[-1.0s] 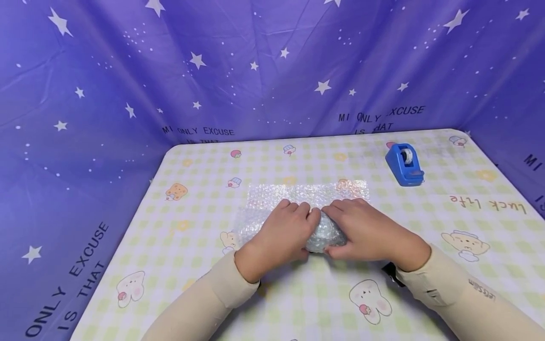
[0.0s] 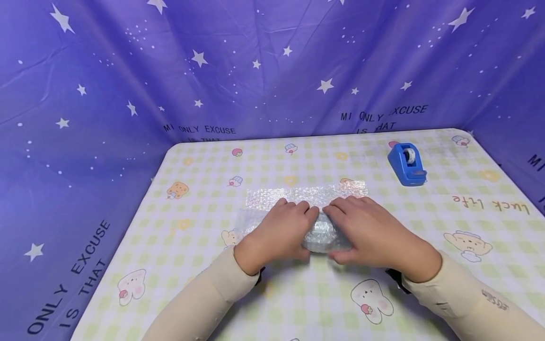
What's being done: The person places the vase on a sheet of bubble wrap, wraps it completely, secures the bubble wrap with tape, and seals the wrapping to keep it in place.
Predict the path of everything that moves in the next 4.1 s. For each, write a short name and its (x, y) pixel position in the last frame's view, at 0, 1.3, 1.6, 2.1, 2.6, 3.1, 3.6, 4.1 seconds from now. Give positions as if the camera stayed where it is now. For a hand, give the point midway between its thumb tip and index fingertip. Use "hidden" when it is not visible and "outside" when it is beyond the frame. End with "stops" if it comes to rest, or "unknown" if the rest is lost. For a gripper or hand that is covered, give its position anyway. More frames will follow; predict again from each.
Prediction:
left hand: (317, 235) (317, 228) (317, 229) (316, 219) (314, 216) (313, 226) stops

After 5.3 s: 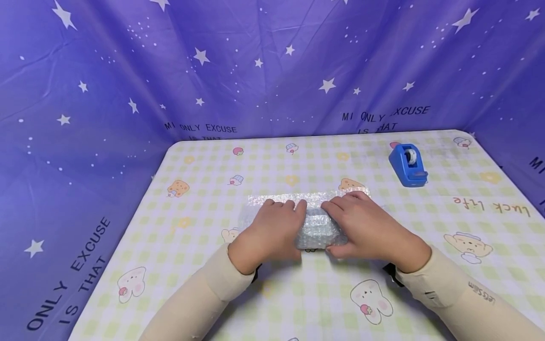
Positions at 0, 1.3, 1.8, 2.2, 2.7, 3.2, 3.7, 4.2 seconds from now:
left hand: (308, 229) (297, 226) (318, 232) (317, 230) (317, 230) (316, 234) stops

